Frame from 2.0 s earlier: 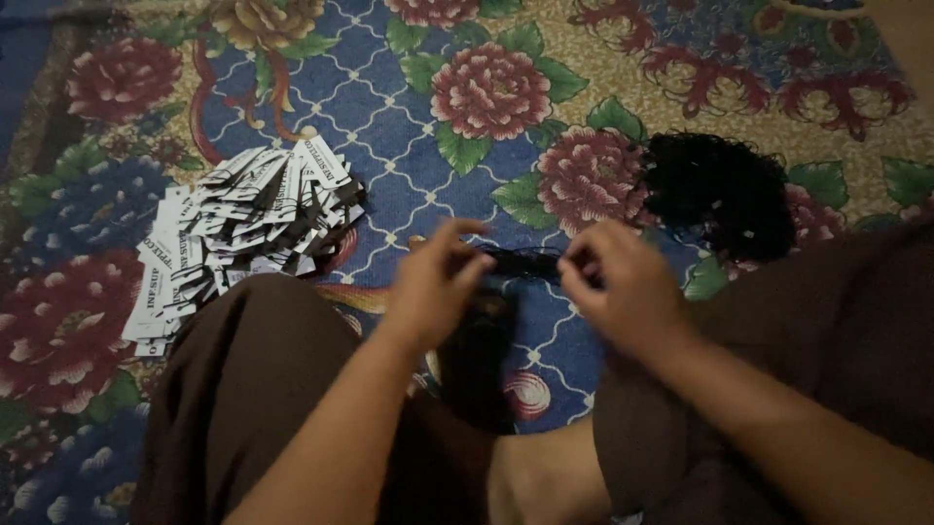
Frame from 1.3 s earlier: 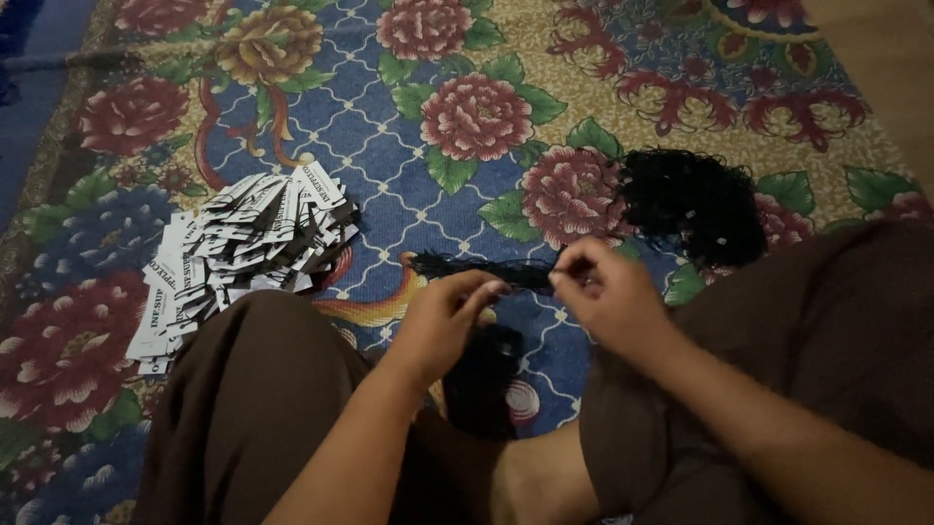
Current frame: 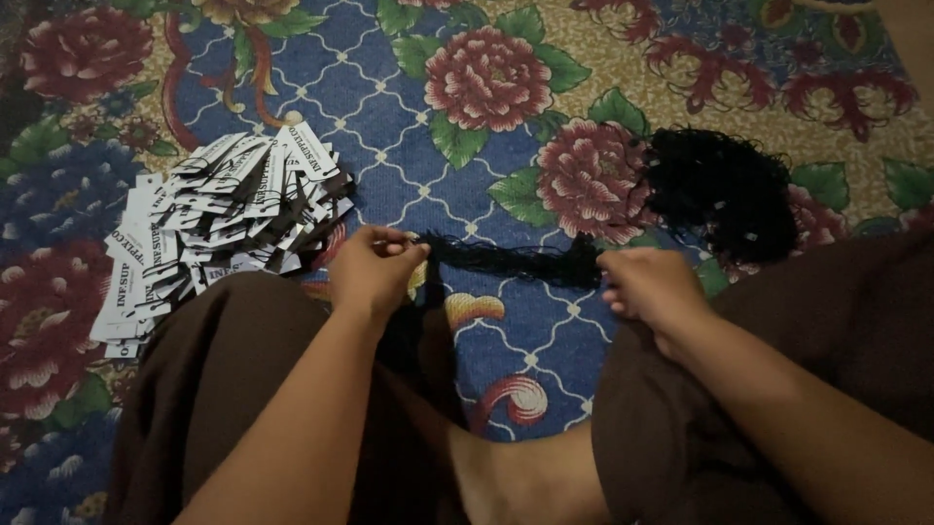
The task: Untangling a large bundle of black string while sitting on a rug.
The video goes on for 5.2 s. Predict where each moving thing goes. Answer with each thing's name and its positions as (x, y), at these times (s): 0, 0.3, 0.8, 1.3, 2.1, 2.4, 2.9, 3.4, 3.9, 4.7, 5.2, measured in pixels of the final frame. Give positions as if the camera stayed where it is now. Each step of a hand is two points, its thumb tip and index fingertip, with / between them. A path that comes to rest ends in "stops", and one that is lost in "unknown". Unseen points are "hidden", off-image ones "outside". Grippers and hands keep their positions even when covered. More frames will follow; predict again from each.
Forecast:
thin black string: hidden hidden (641, 217) (643, 211) (563, 236) (519, 249) (517, 265) hidden hidden hidden hidden
thin black string: hidden hidden hidden hidden hidden hidden hidden hidden (615, 216) (607, 239) (608, 232)
left hand: (424, 259)/(405, 249) (416, 246)/(398, 242) (414, 254)/(392, 248) (445, 260)/(421, 243) (494, 259)/(497, 258) (424, 255)/(426, 258) (426, 269)/(420, 268) (432, 266)/(406, 260) (429, 243)/(412, 240) (589, 248)/(594, 243) (551, 257)/(550, 268)
right hand: (604, 262)/(615, 265) (647, 211)/(649, 198) (647, 220)/(660, 215) (653, 212)/(665, 202) (638, 238)/(632, 223) (620, 259)/(615, 242) (609, 277)/(606, 261) (621, 247)/(619, 243) (619, 222)/(625, 215) (656, 200)/(622, 219) (701, 193)/(683, 199)

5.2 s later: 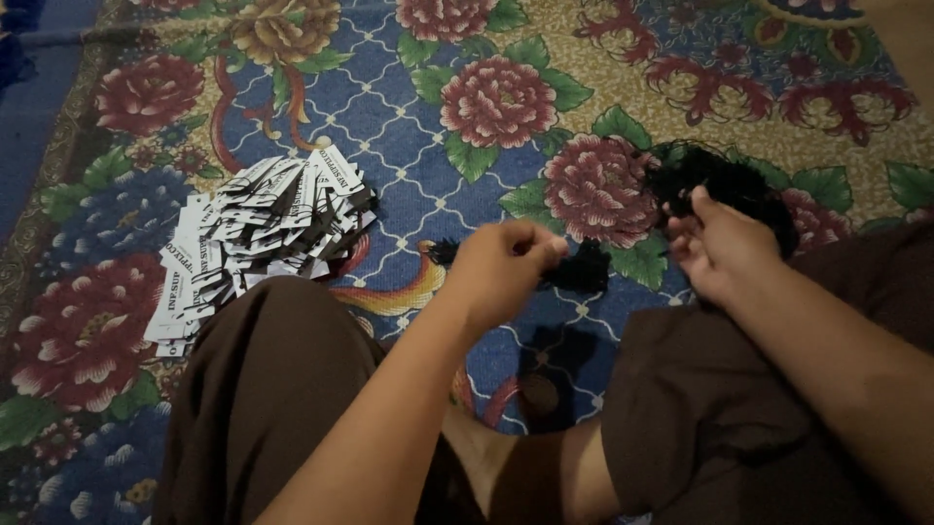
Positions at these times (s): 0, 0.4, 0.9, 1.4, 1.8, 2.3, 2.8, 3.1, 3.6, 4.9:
thin black string: (613, 229) (492, 242) (546, 259) (528, 226) (504, 257) (512, 259) hidden hidden hidden hidden
thin black string: hidden hidden hidden hidden hidden hidden (649, 236) (631, 224) (582, 245) (516, 258)
left hand: (555, 248)/(555, 260) (472, 232)/(486, 241) (537, 262)/(542, 264) (453, 228)/(455, 233) (422, 250)/(421, 252) (429, 258)/(420, 258) (424, 245)/(403, 242) (512, 252)/(504, 216) (566, 250)/(571, 241) (440, 259)/(429, 258)
right hand: (704, 194)/(687, 200) (745, 194)/(730, 200) (562, 269)/(563, 212) (612, 236)/(601, 223) (585, 277)/(594, 255) (593, 273)/(590, 252) (664, 228)/(667, 214) (649, 217)/(652, 198) (600, 257)/(604, 234) (596, 274)/(604, 255)

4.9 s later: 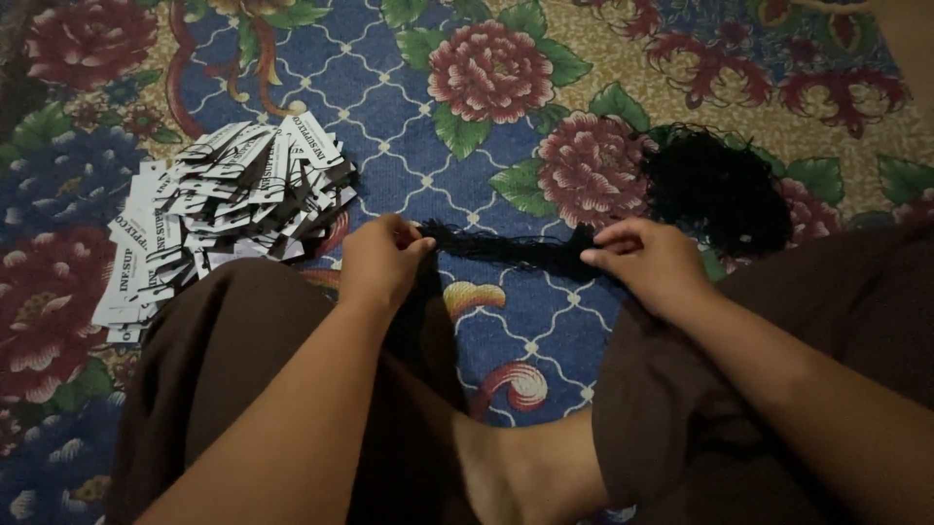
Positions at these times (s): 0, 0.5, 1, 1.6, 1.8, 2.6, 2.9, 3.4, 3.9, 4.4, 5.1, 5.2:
thin black string: hidden (632, 232) (564, 241) (524, 219) (508, 229) (513, 245) hidden hidden hidden hidden hidden hidden
thin black string: hidden hidden hidden hidden hidden hidden hidden hidden (620, 263) (583, 251) (514, 243) (513, 245)
left hand: (429, 247)/(417, 246) (436, 239)/(412, 240) (560, 244)/(563, 234) (441, 228)/(445, 216) (423, 237)/(421, 229) (420, 242)/(410, 235) (425, 243)/(410, 232) (409, 239)/(399, 233) (424, 242)/(409, 231) (578, 265)/(588, 266) (423, 240)/(418, 237) (421, 241)/(415, 240)
right hand: (589, 264)/(597, 245) (638, 231)/(642, 224) (575, 243)/(570, 241) (615, 231)/(607, 227) (605, 235)/(601, 228) (597, 257)/(602, 248) (619, 244)/(629, 228) (691, 210)/(687, 198) (626, 264)/(624, 253) (583, 231)/(595, 217) (607, 250)/(609, 261) (600, 253)/(608, 265)

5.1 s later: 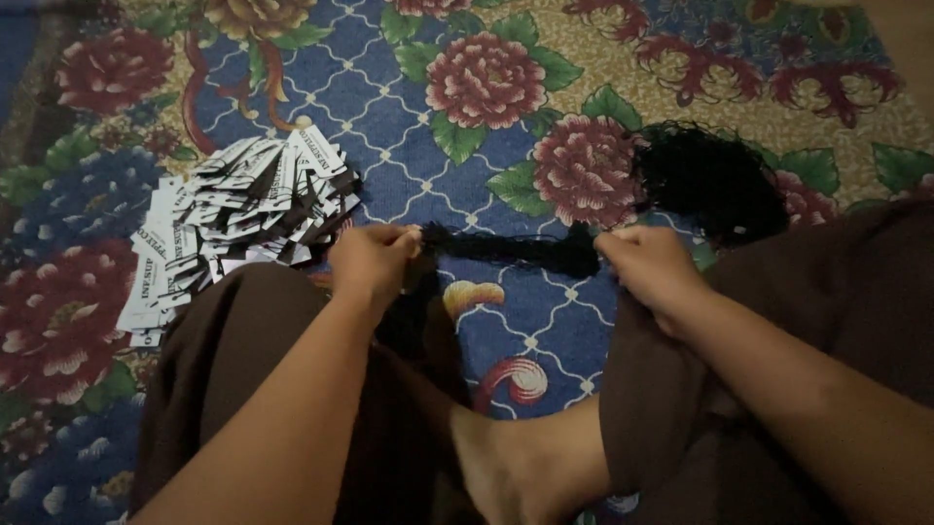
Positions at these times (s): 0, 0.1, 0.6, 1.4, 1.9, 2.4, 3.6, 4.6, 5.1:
thin black string: hidden hidden hidden hidden hidden hidden hidden (555, 256) (535, 233)
left hand: (419, 241)/(415, 238) (418, 242)/(413, 242) (415, 242)/(400, 232) (563, 234)/(571, 228) (590, 259)/(598, 236) (468, 233)/(473, 232) (407, 234)/(393, 241) (565, 278)/(574, 265) (442, 237)/(457, 252)
right hand: (600, 245)/(603, 256) (594, 248)/(603, 261) (607, 244)/(607, 224) (559, 228)/(575, 218) (555, 232)/(563, 218) (637, 210)/(640, 199) (611, 234)/(615, 229) (542, 253)/(549, 247) (623, 216)/(629, 220)

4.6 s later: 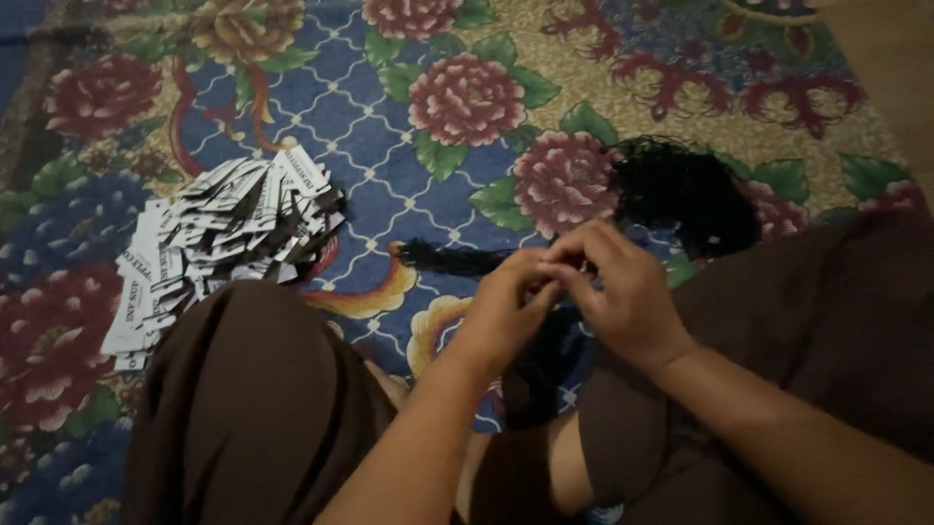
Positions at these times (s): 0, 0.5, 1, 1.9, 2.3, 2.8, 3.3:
thin black string: (552, 268) (532, 245) (508, 260) hidden hidden hidden hidden
thin black string: hidden hidden hidden (614, 248) (543, 291) (545, 289) (502, 257)
left hand: (561, 289)/(570, 277) (441, 249)/(455, 264) (424, 257)/(425, 259) (448, 254)/(412, 239) (533, 301)/(542, 293) (527, 294)/(537, 297) (422, 248)/(424, 254)
right hand: (538, 265)/(546, 260) (618, 230)/(624, 233) (594, 269)/(595, 272) (618, 253)/(629, 257) (546, 292)/(554, 287) (553, 287)/(561, 278) (587, 268)/(589, 260)

